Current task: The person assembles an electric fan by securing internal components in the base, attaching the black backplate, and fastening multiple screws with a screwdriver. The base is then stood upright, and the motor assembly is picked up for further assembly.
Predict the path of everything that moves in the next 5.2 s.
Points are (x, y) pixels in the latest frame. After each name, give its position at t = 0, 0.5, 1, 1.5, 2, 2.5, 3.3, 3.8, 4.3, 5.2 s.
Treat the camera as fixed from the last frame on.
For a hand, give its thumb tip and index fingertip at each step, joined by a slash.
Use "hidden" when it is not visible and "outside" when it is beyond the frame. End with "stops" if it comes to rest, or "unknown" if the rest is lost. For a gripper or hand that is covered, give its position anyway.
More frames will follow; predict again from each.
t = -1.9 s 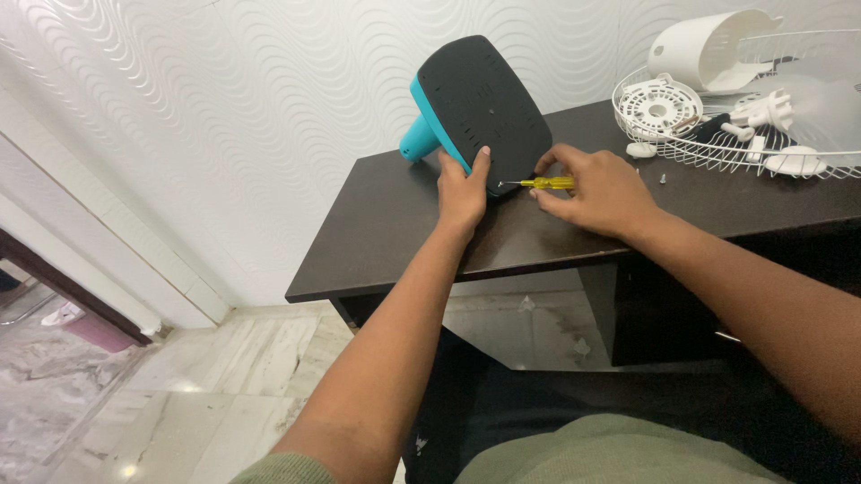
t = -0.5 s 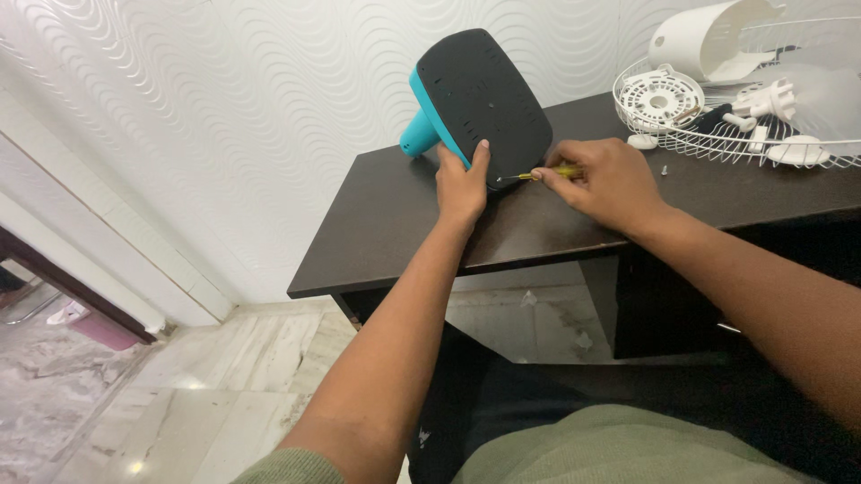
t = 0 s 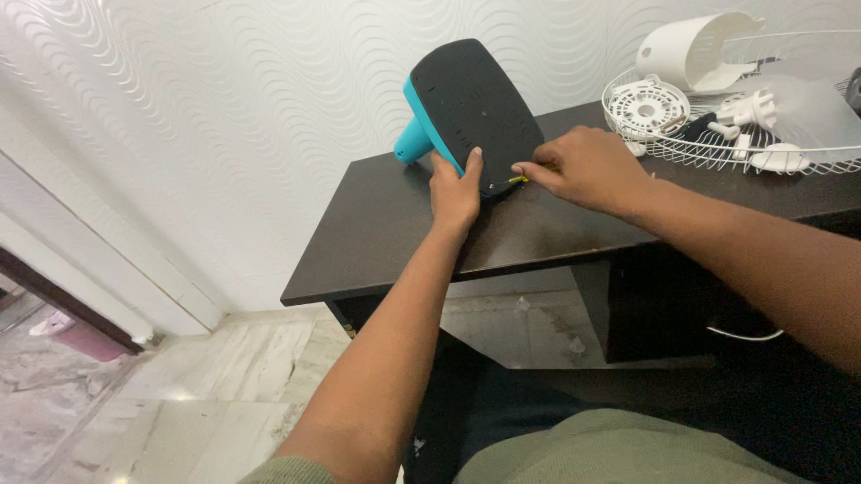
yellow screwdriver: (522, 179) (519, 162) (516, 164) (511, 165) (516, 167) (519, 173) (519, 178) (521, 183) stops
right hand: (520, 176)/(541, 172) (513, 182)/(512, 150) (512, 179)/(514, 163) (507, 178)/(518, 166) (510, 184)/(508, 163) (513, 191)/(510, 177) (513, 191)/(524, 181) (519, 195)/(519, 191) (523, 213)/(518, 187) (519, 200)/(509, 195)

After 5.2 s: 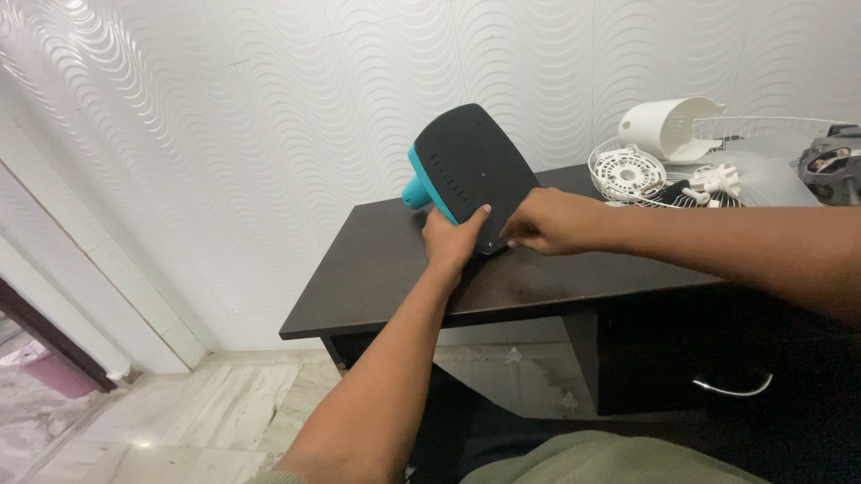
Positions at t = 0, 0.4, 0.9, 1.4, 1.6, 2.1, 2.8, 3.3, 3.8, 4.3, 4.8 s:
teal fan base with black backplate: (474, 176) (466, 181) (452, 182) (472, 170) (471, 170) (470, 173) (470, 172) (470, 173) (473, 171) (481, 185) (481, 178)
yellow screwdriver: (518, 237) (549, 232) (563, 238) (568, 242) (568, 242) (568, 242) (568, 242) (568, 242) (568, 242) (568, 242) hidden
small silver screw: (490, 245) (473, 236) (454, 225) (436, 215) (435, 217) (435, 220) (434, 220) (435, 221) (440, 220) (433, 162) (435, 170)
left hand: (487, 209)/(465, 204) (460, 200)/(435, 208) (444, 204)/(397, 207) (464, 207)/(404, 182) (463, 207)/(407, 188) (464, 206)/(420, 199) (464, 208)/(421, 200) (464, 206)/(419, 199) (474, 217)/(446, 199) (463, 203)/(443, 201) (475, 213)/(452, 213)
right hand: (515, 246)/(506, 241) (557, 240)/(541, 229) (565, 252)/(565, 228) (631, 231)/(635, 213) (634, 233)/(629, 221) (634, 234)/(624, 222) (627, 236)/(616, 225) (626, 236)/(616, 223) (614, 234)/(604, 216) (587, 243)/(552, 235) (539, 225)/(539, 215)

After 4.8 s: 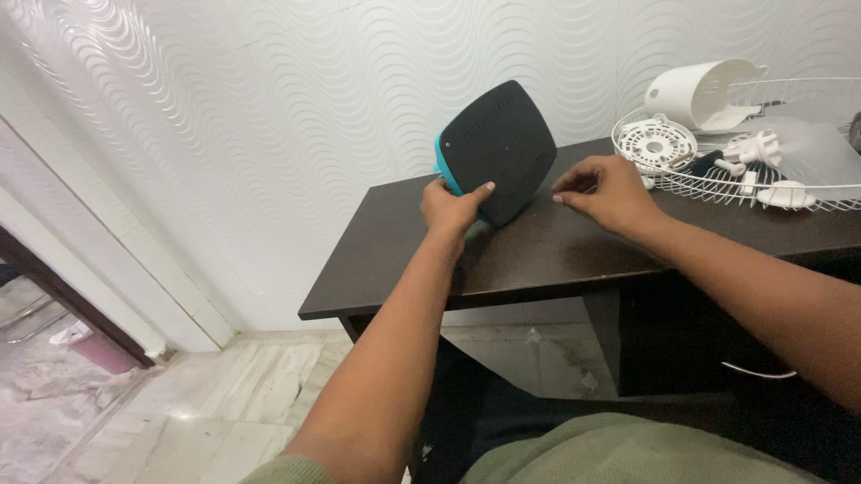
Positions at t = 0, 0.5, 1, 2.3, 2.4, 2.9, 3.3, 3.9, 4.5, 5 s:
teal fan base with black backplate: (496, 152) (489, 135) (484, 136) (491, 140) (491, 140) (497, 143) stops
small silver screw: (448, 144) (435, 169) (433, 172) (446, 162) (445, 162) (453, 158) stops
small silver screw: (556, 196) (524, 198) (521, 199) (518, 208) stops
right hand: (558, 200)/(558, 190) (526, 204)/(527, 193) (526, 204)/(529, 195) (573, 214)/(580, 194) (579, 208)/(580, 195) (563, 209)/(559, 193) (559, 216)/(551, 203) (558, 215)/(549, 205) (553, 218)/(558, 201) (557, 214)/(562, 203)

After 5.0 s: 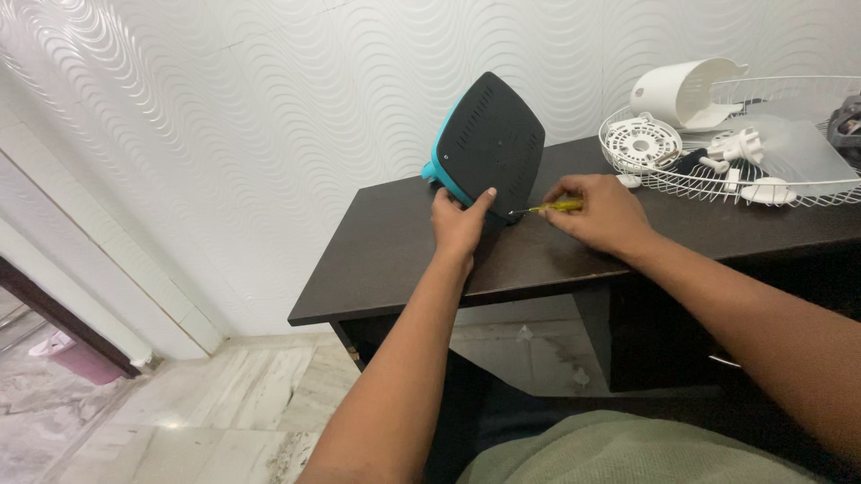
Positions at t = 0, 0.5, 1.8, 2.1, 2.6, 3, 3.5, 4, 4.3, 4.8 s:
yellow screwdriver: (556, 207) (554, 206) (552, 211) (541, 217) (542, 221) (541, 220) (543, 222) (537, 219) (540, 216) (545, 215)
small silver screw: (445, 157) (443, 157) (445, 153) (450, 141) (454, 141) stops
right hand: (546, 216)/(551, 205) (541, 212)/(552, 205) (536, 210)/(553, 210) (534, 228)/(540, 215) (529, 228)/(535, 218) (529, 235)/(532, 206) (531, 235)/(538, 210) (530, 216)/(544, 235) (541, 227)/(531, 215) (537, 231)/(536, 211)

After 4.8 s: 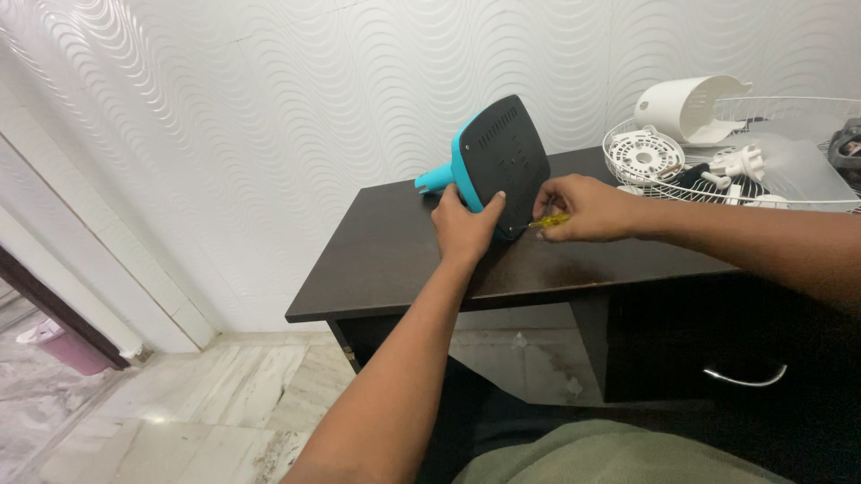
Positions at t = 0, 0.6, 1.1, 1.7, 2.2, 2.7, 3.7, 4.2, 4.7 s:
teal fan base with black backplate: (499, 165) (495, 166) (492, 163) (493, 166) (494, 164) (468, 166) (481, 154) (462, 148) (432, 140)
yellow screwdriver: (548, 222) (537, 215) (542, 215) (536, 224) (536, 230) (584, 224) (605, 229) stops
small silver screw: (467, 147) (465, 149) (461, 147) (459, 150) (456, 148) (421, 112) (506, 78) (473, 69) (399, 67)
small silver screw: (511, 230) (509, 230) (509, 227) (506, 231) (498, 231) (477, 194) (433, 114) (396, 127) (353, 154)
left hand: (503, 193)/(473, 193) (499, 196)/(474, 199) (499, 193)/(470, 184) (497, 195)/(470, 191) (494, 195)/(469, 192) (437, 173)/(389, 184) (487, 201)/(459, 180) (467, 192)/(450, 193) (441, 181)/(438, 185)
right hand: (539, 237)/(539, 218) (527, 219)/(536, 216) (535, 229)/(539, 223) (531, 223)/(540, 237) (531, 222)/(533, 244) (577, 235)/(578, 211) (622, 213)/(613, 203) (620, 218)/(613, 191) (617, 222)/(610, 210)

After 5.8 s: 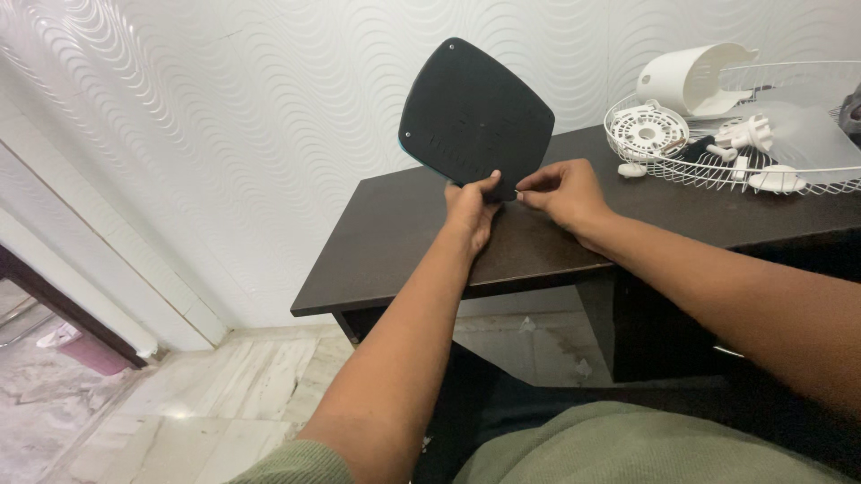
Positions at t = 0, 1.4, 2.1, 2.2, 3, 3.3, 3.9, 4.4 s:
yellow screwdriver: (593, 211) (593, 211) (593, 211) (593, 211) (559, 202) (566, 184) (542, 184) (540, 184)
right hand: (521, 197)/(519, 189) (517, 194)/(519, 189) (516, 194)/(524, 188) (518, 192)/(521, 186) (559, 210)/(576, 186) (572, 193)/(586, 185) (549, 189)/(548, 181) (548, 193)/(548, 187)

